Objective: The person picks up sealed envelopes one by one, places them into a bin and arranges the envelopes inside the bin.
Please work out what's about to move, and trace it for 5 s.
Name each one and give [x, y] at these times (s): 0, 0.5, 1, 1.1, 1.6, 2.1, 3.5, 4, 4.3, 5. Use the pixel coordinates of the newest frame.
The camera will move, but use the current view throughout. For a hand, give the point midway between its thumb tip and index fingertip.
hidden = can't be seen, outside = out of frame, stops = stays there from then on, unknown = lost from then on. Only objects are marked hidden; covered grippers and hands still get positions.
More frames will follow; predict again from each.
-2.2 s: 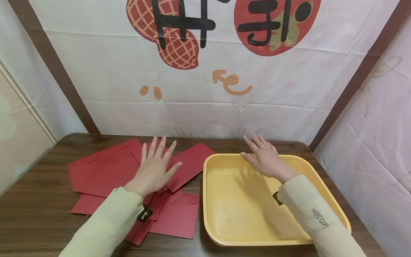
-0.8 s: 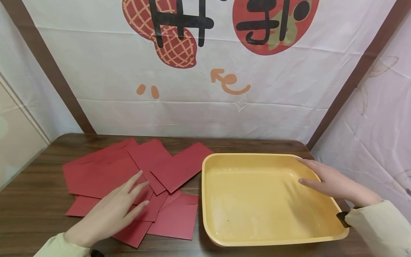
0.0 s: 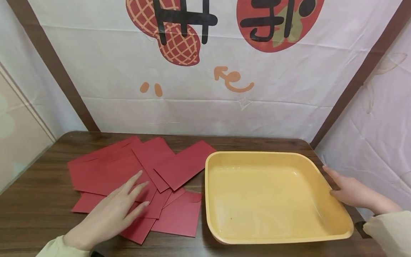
red envelope: [184, 164] [184, 164] [184, 164] [184, 164] [184, 164] [186, 164] [167, 174] [165, 180] [163, 181] [159, 190]
left hand: [141, 194] [142, 193] [148, 190] [149, 189] [160, 182] [172, 173] [166, 199] [159, 189] [151, 186] [157, 193]

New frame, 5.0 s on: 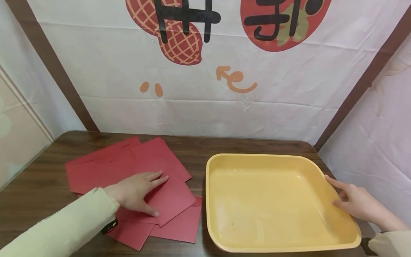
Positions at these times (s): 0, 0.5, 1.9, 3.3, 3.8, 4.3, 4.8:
red envelope: [159, 193] [153, 196] [152, 195] hidden hidden [169, 180] [198, 181]
left hand: [157, 195] [161, 203] [118, 193] unknown

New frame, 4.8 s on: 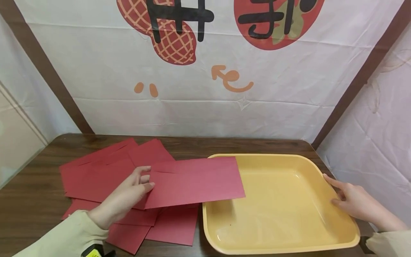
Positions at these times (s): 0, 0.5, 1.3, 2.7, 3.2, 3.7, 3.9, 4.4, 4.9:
red envelope: [194, 182] [222, 187] [250, 192] [258, 201] [256, 203] stops
left hand: [145, 173] [175, 171] [206, 176] [212, 185] [216, 196] [217, 199] [218, 200] [216, 196] [174, 191]

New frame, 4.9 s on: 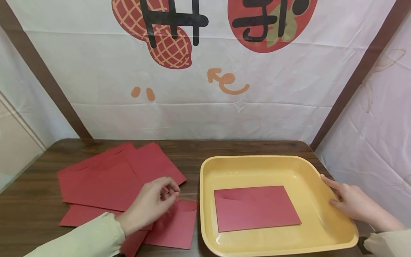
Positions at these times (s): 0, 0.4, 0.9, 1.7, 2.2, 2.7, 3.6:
red envelope: [155, 167] [155, 167] [156, 169] [145, 182] stops
left hand: [171, 194] [156, 184] [154, 182] [162, 188] [164, 185] [145, 179] [117, 183]

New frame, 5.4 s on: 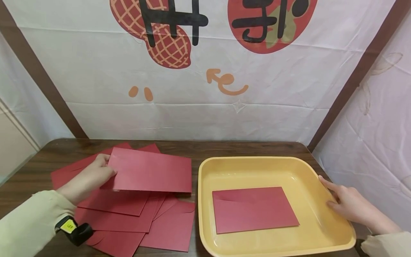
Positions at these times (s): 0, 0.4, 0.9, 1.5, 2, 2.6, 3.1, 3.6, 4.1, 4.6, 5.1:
red envelope: hidden [154, 159] [154, 155] [189, 171] [219, 181] [250, 194] [254, 202] [255, 207] stops

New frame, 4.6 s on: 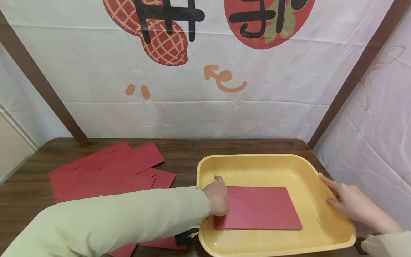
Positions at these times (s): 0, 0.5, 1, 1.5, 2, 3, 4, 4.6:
red envelope: [103, 184] [103, 184] [103, 184] [103, 184] [106, 191] [126, 198] [132, 200] [132, 197]
left hand: [212, 193] [196, 185] [155, 190] [129, 179] [107, 172] [118, 188] [106, 193] [102, 190]

